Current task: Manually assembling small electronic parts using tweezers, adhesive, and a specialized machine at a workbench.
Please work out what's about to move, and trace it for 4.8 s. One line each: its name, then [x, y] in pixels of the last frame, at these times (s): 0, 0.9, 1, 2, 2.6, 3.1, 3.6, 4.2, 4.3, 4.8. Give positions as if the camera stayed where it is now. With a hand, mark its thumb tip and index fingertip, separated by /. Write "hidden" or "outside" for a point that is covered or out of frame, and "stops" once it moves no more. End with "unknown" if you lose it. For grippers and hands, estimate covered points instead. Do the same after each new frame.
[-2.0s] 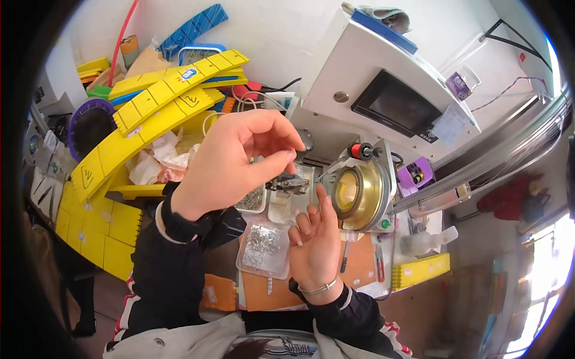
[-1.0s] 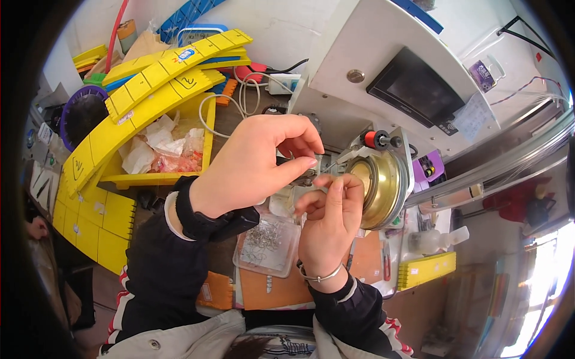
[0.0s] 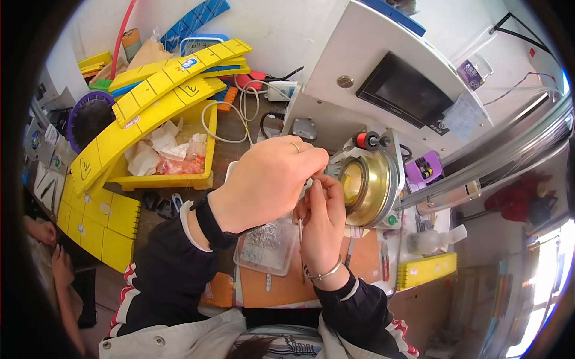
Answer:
left hand: [306, 173]/[311, 171] [263, 212]/[265, 162] [264, 214]/[263, 162] [316, 212]/[323, 188] [252, 167]/[254, 168] [259, 181]/[257, 179] [282, 162]/[295, 149] [304, 166]/[311, 161] [299, 154]/[308, 148] [257, 219]/[288, 208]
right hand: [317, 182]/[311, 179] [314, 178]/[317, 181] [314, 179]/[317, 182] [270, 231]/[273, 215] [286, 239]/[293, 208] [305, 225]/[308, 198] [315, 184]/[305, 175] [315, 173]/[308, 170] [317, 183]/[306, 180] [305, 201]/[300, 204]

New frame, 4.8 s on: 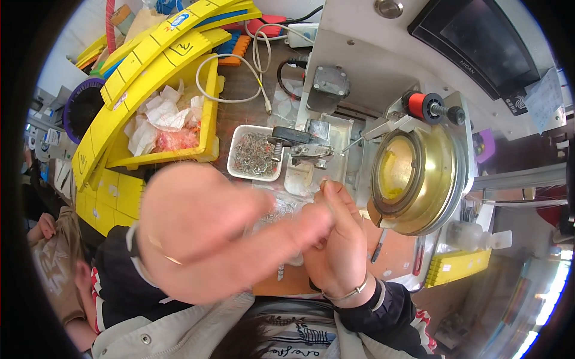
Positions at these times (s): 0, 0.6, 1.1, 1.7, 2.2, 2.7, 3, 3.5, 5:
left hand: [252, 221]/[291, 214] [92, 161]/[88, 104] [115, 176]/[78, 142] unknown
right hand: [332, 183]/[325, 186] [342, 184]/[338, 192] [350, 187]/[347, 191] [338, 185]/[335, 192] [332, 184]/[333, 193] [332, 185]/[332, 191] [330, 188]/[330, 195] stops

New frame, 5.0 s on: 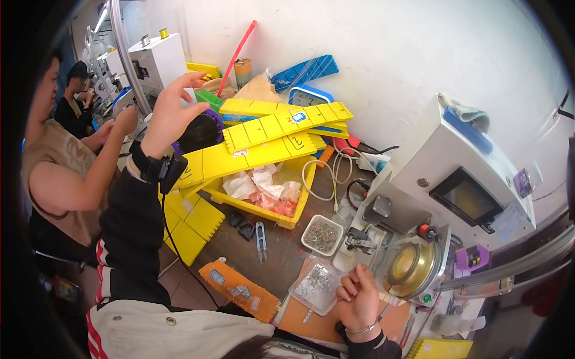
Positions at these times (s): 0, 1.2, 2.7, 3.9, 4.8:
left hand: [202, 97]/[202, 79] [379, 235]/[380, 231] [363, 288]/[380, 280] [360, 277]/[374, 274] [355, 255]/[367, 255]
right hand: [361, 265]/[360, 272] [374, 247]/[371, 246] [362, 314]/[359, 289] unknown

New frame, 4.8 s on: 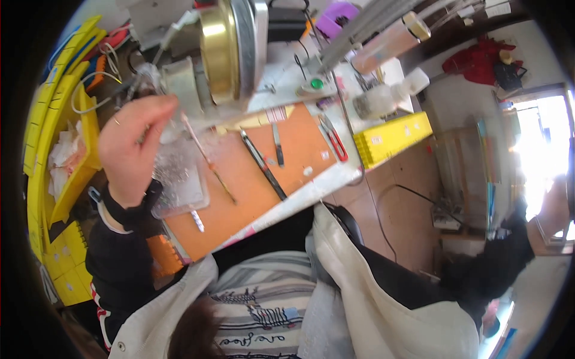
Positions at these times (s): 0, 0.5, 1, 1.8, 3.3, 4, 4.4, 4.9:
left hand: [164, 116]/[171, 102] [169, 131]/[175, 117] [168, 129]/[177, 116] [171, 126]/[174, 116] [172, 124]/[176, 115] [174, 124]/[174, 118] stops

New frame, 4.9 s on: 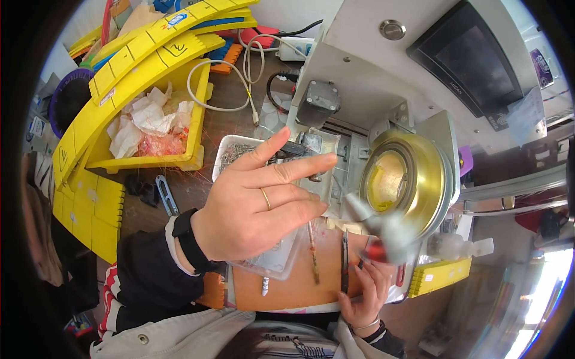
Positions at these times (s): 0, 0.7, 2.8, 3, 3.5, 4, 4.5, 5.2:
left hand: [298, 205]/[313, 210] [298, 219]/[314, 216] [297, 219]/[316, 216] [300, 219]/[317, 217] [297, 219]/[315, 216] [297, 217]/[315, 216] [300, 220]/[316, 217] [294, 207]/[313, 208]
right hand: [337, 291]/[356, 270] [334, 295]/[350, 275] [338, 293]/[349, 277] [337, 293]/[348, 277] [337, 293]/[348, 279] stops

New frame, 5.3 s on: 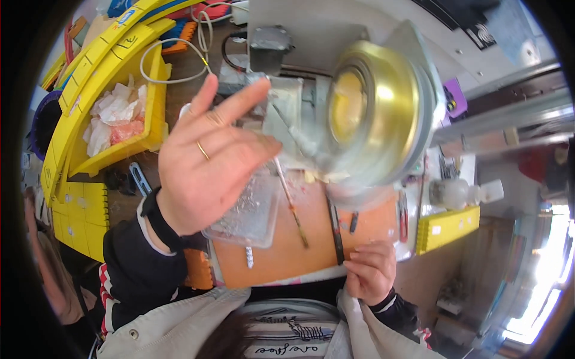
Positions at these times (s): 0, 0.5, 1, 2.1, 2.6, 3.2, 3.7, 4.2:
black metal tweezers: [336, 232] [334, 217] [361, 249] [429, 229] [371, 159] [375, 146] [484, 275] [312, 225]
left hand: [253, 154]/[270, 150] [254, 149]/[266, 150] [252, 143]/[262, 144] [263, 171]/[271, 166] [268, 194]/[286, 169] [271, 194]/[287, 168] [185, 127]/[195, 118] [71, 125]/[72, 109]
right hand: [346, 262]/[350, 256] [337, 246]/[340, 218] [356, 257]/[348, 237] [371, 233]/[421, 204] [338, 146]/[342, 133] [334, 133]/[343, 117] [484, 282]/[488, 265] [366, 244]/[366, 219]

